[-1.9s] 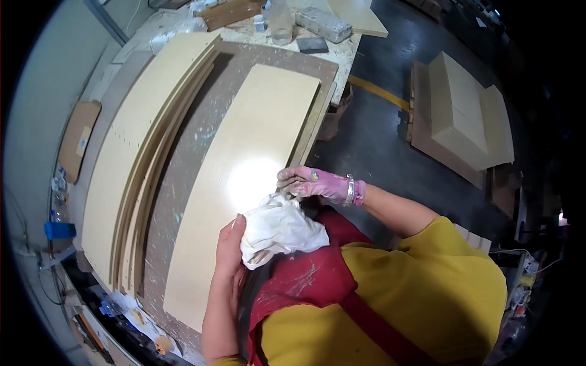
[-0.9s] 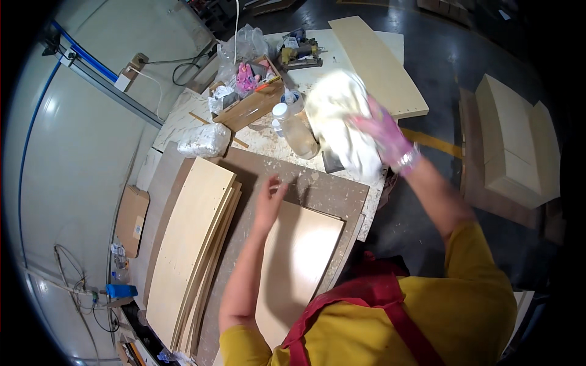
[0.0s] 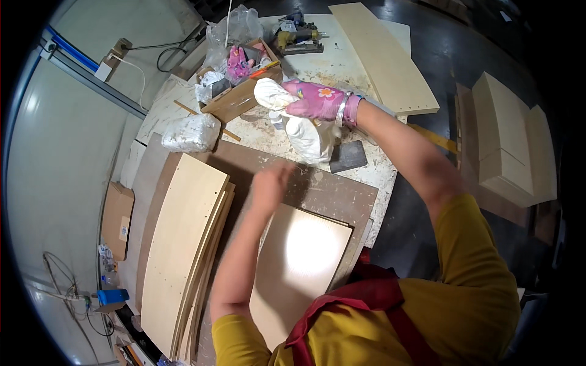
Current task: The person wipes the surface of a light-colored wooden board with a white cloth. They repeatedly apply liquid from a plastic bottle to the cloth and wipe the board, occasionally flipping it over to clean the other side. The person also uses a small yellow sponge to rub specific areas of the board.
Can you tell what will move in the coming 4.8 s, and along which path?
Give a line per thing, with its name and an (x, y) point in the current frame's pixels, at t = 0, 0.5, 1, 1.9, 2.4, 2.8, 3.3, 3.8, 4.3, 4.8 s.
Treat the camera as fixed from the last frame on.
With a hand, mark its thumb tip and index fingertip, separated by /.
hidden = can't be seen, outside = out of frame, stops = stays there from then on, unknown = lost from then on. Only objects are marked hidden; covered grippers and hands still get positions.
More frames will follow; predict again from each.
white cloth: (300, 126) (307, 134) (363, 194) (348, 223) (341, 235) (347, 230) (364, 192) (408, 199) (338, 230) (342, 247)
clear plastic bottle with white cap: (284, 126) (293, 160) (306, 205) (275, 223) (299, 222) (287, 219) (275, 132) (297, 139) stops
left hand: (290, 167)/(286, 164) (304, 168)/(289, 143) (300, 221)/(304, 190) (282, 214)/(292, 205) (300, 216)/(315, 205) (288, 214)/(301, 206) (287, 134)/(266, 121) (275, 206)/(256, 182) (269, 284)/(255, 269) (271, 282)/(257, 268)
right hand: (280, 119)/(280, 100) (311, 164)/(317, 110) (378, 182)/(364, 175) (365, 202)/(353, 204) (351, 218)/(342, 214) (360, 214)/(350, 214) (394, 174)/(376, 172) (435, 189)/(416, 182) (337, 250)/(333, 233) (333, 265)/(327, 254)

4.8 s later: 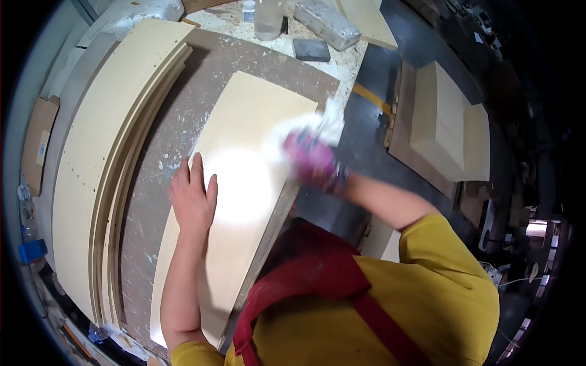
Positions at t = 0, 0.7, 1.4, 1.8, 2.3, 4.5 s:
white cloth: (302, 131) (247, 104) (246, 195) (258, 201) (248, 230) (155, 324)
left hand: (211, 178)/(196, 156) (211, 181)/(196, 158) (203, 186)/(186, 164) (166, 281)/(150, 273) (163, 310)/(149, 304) (220, 299)/(205, 292)
right hand: (290, 153)/(284, 140) (241, 80)/(241, 69) (257, 235)/(252, 230) (272, 236)/(262, 236) (270, 247)/(249, 245) (185, 339)/(178, 339)

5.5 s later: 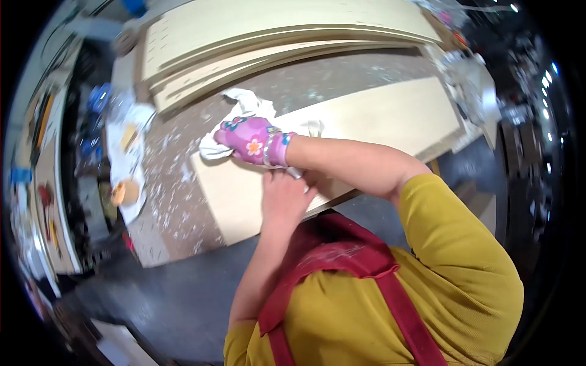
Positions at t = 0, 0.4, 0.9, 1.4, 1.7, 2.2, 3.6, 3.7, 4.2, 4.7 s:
white cloth: (240, 119) (355, 117) (404, 104) (436, 112) (436, 116) (441, 117) (462, 88) (461, 91) (459, 111) (478, 118)
light wooden board with drilled holes: (330, 142) (330, 142) (330, 142) (330, 142) (330, 142) (326, 153) (361, 145) (357, 150) (347, 157) (337, 141)
left hand: (316, 188)/(301, 170) (307, 185)/(297, 155) (304, 166)/(293, 139) (319, 140)/(310, 113) (320, 140)/(314, 111) (181, 167)/(174, 173) (104, 242)/(120, 243) (109, 249)/(127, 251) (184, 257)/(183, 249) (158, 222)/(140, 216)
right hand: (237, 152)/(227, 145) (335, 105)/(332, 96) (389, 92)/(380, 90) (442, 84)/(443, 75) (434, 93)/(429, 87) (430, 86)/(433, 83) (478, 102)/(472, 94) (475, 103)/(469, 95) (459, 114)/(457, 110) (491, 112)/(490, 109)

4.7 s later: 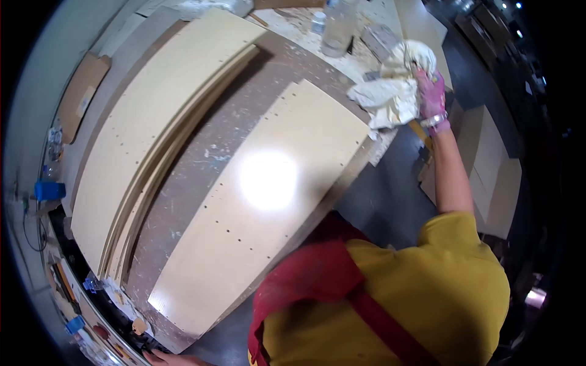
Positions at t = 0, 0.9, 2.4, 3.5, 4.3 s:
white cloth: (396, 87) (359, 104) (324, 83) (194, 287) (144, 270)
left hand: (151, 352)/(145, 351) (222, 187)/(214, 177) (221, 183)/(214, 175) (157, 293)/(150, 283) (228, 293)/(205, 277)
right hand: (413, 67)/(411, 58) (358, 124)/(357, 116) (324, 88)/(328, 87) (218, 321)/(212, 320) (156, 287)/(147, 283)

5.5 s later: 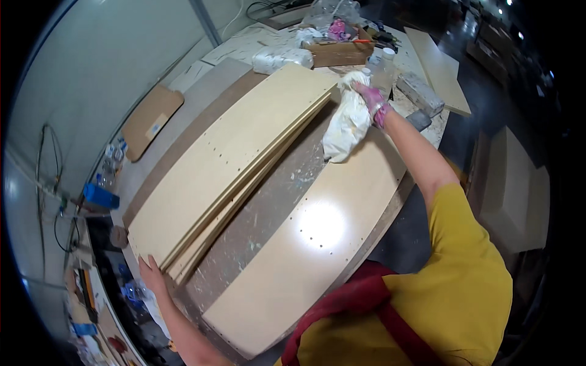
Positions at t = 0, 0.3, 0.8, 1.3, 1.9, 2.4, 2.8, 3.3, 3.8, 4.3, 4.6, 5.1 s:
white cloth: (348, 117) (334, 109) (387, 131) (427, 174) (339, 208) (361, 153) (358, 150) (382, 157) (392, 178) (377, 199) (261, 306) (217, 332)
light wooden board with drilled holes: (224, 151) (228, 151) (252, 186) (311, 248) (305, 261) (307, 250) (305, 250) (300, 247) (300, 248) (302, 259) (301, 257) (289, 247)
left hand: (149, 256)/(139, 255) (147, 261)/(137, 258) (136, 298)/(143, 301) (211, 355)/(211, 352) (211, 347)/(207, 347) (208, 349)/(204, 349) (207, 350)/(204, 350) (205, 351)/(201, 351) (208, 351)/(203, 351) (212, 351)/(212, 350) (214, 347)/(218, 347) (218, 341)/(220, 336)
right hand: (352, 82)/(347, 85) (322, 79)/(332, 80) (378, 100)/(369, 95) (421, 146)/(418, 145) (332, 226)/(331, 216) (345, 168)/(345, 161) (345, 162)/(343, 156) (354, 177)/(351, 171) (366, 202)/(361, 193) (380, 245)/(366, 239) (286, 342)/(282, 340) (242, 359)/(237, 359)

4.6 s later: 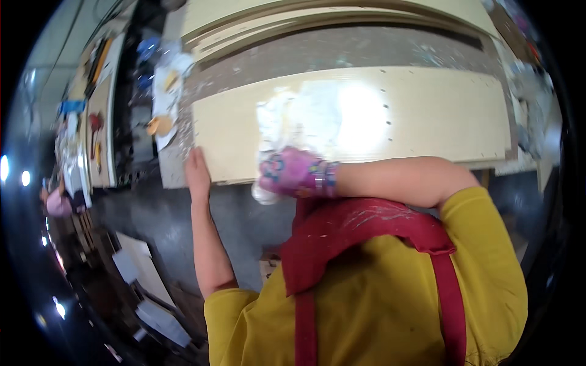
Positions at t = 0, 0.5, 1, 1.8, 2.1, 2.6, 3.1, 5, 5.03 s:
white cloth: (293, 128) (215, 131) (212, 112) (266, 107) (286, 103) (284, 101) (279, 96) (246, 96) (247, 94)
light wooden board with drilled holes: (357, 119) (359, 100) (368, 98) (373, 113) stops
left hand: (197, 149)/(199, 152) (205, 144)/(211, 140) (225, 171)/(222, 155) (198, 131)/(200, 129) (253, 125)/(247, 103) (304, 121)/(287, 95) (285, 90)/(268, 76) (236, 83)/(231, 80) (234, 83)/(231, 77)
right hand: (284, 190)/(283, 184) (216, 179)/(212, 176) (216, 141)/(207, 137) (255, 171)/(250, 148) (307, 168)/(296, 131) (452, 132)/(453, 115) (452, 143)/(450, 124) (446, 113)/(445, 88) (447, 112)/(446, 87)

